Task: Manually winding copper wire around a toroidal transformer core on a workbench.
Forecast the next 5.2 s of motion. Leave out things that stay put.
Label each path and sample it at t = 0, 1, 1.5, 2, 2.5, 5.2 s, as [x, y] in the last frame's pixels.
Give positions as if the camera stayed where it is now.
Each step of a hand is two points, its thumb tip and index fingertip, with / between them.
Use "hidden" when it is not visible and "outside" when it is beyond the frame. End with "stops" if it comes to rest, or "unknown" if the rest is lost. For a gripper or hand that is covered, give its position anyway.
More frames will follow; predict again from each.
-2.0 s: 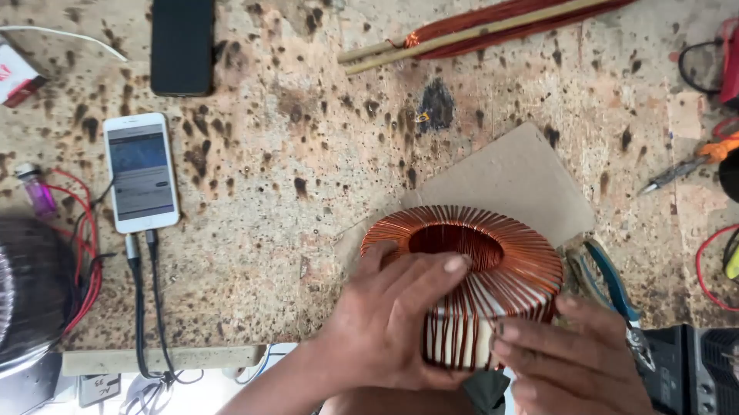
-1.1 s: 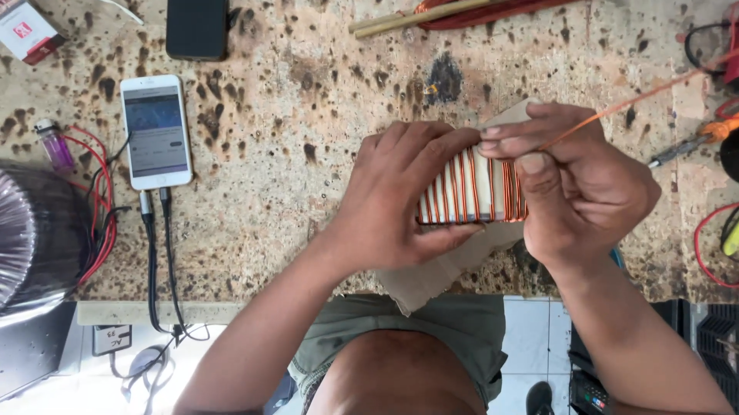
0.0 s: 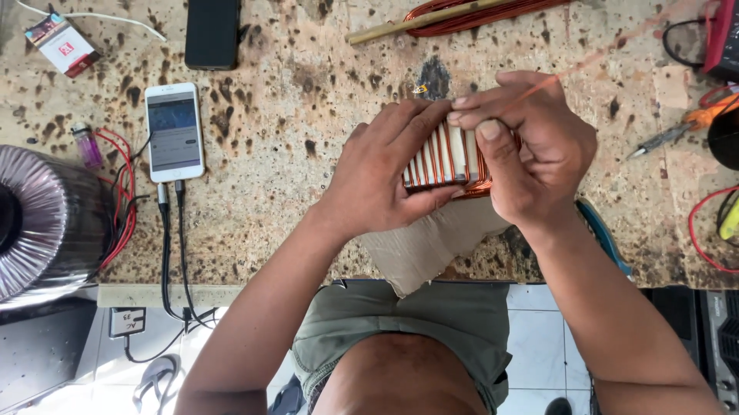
toroidal core wound with copper wire: [450, 156] [465, 145] [469, 144] [480, 152] [481, 160] [448, 125]
left hand: [458, 188]/[446, 105] [460, 189]/[455, 100] [437, 187]/[462, 108] [456, 186]/[460, 115] [448, 196]/[451, 118] [457, 144]/outside
right hand: [489, 128]/[464, 122] [487, 256]/[460, 261] [461, 237]/[443, 228] [466, 247]/[441, 229] [454, 239]/[434, 228] unknown

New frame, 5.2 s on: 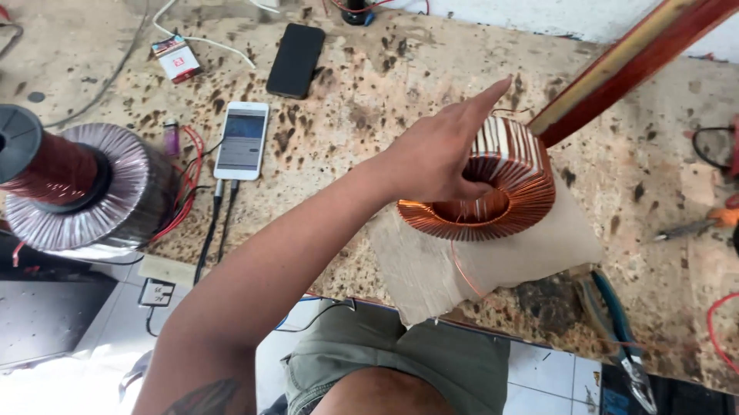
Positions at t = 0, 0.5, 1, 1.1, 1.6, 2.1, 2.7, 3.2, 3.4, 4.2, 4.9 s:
toroidal core wound with copper wire: [483, 179] [487, 181] [482, 174] [483, 176] [480, 184] [465, 178] [478, 186] [509, 207] [494, 211] [489, 211] [488, 204]
wooden shuttle loaded with copper wire: hidden hidden [616, 27] [604, 40] outside outside outside [480, 240] [495, 154] [612, 115] [579, 107]
left hand: [488, 197]/[507, 81] [487, 199]/[505, 91] [481, 190]/[500, 90] [481, 190]/[500, 91] [484, 187]/[495, 90] [470, 160]/[476, 80] [477, 174]/[488, 106] [464, 236]/[503, 134] [450, 241]/[483, 143] [451, 241]/[482, 149] [459, 237]/[480, 142]

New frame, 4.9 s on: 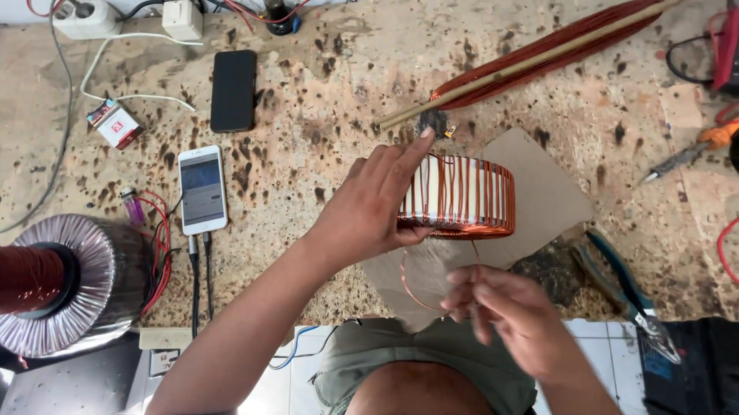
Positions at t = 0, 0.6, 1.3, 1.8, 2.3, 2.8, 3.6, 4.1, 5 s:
toroidal core wound with copper wire: [453, 197] [452, 198] [449, 198] [434, 205] [433, 204] [439, 204] [440, 202] [434, 205] [424, 199]
left hand: [436, 234]/[424, 139] [437, 237]/[426, 135] [442, 241]/[422, 136] [420, 227]/[421, 144] [420, 230]/[424, 148] [416, 234]/[420, 149] [419, 242]/[417, 152] [417, 240]/[416, 157] [405, 167]/[406, 169]
right hand: [479, 292]/[449, 274] [493, 83]/[479, 112] [502, 87]/[495, 91] [452, 84]/[442, 88] [436, 105]/[431, 108] [433, 104]/[428, 109] [426, 110]/[423, 108] [423, 42]/[408, 45] [411, 43]/[392, 41]

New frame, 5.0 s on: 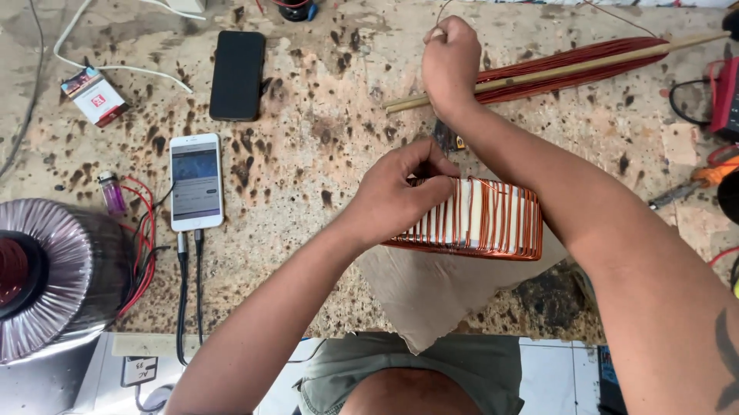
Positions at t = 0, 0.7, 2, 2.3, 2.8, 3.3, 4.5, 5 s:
toroidal core wound with copper wire: [468, 218] [477, 219] [478, 248] [482, 229] [471, 257] [484, 242] [482, 235] [490, 238]
left hand: [450, 182]/[450, 184] [466, 162]/[455, 186] [457, 305]/[462, 229] [468, 281]/[466, 238] [469, 320]/[462, 239] [467, 276]/[472, 206] [477, 265]/[473, 193] [476, 264]/[473, 193]
right hand: [444, 48]/[426, 43] [438, 43]/[425, 47] outside [647, 36]/[613, 70] [639, 75]/[606, 97] [663, 175]/[606, 177] [508, 393]/[489, 381] outside

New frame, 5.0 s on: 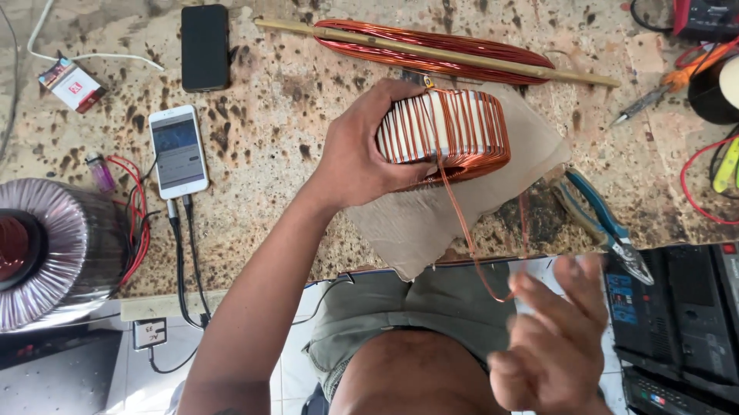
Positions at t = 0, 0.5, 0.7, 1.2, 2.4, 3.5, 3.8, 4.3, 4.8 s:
toroidal core wound with copper wire: [441, 136] [450, 148] [451, 164] [436, 160] [443, 132] [470, 125] stops
left hand: [433, 166]/[417, 93] [443, 181]/[426, 121] [446, 196]/[427, 144] [452, 230]/[417, 159] [444, 175]/[419, 100] [435, 149]/[442, 90] [430, 155]/[439, 93] [429, 165]/[427, 94] [434, 176]/[418, 154]
right hand: [506, 348]/[520, 285] [448, 281]/[445, 247] [460, 217]/[460, 181] [492, 293]/[483, 271] [441, 203]/[442, 189] [446, 171]/[432, 175] [441, 175]/[427, 179] [427, 182]/[422, 192] [355, 183]/[358, 176]

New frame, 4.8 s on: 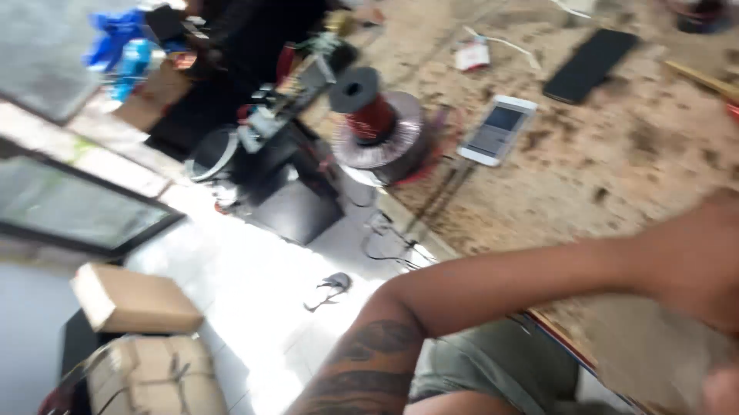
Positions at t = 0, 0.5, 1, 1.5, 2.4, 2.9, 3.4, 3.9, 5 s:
right hand: [630, 249]/[641, 245] outside outside/[734, 328] outside outside outside outside/[713, 316] unknown

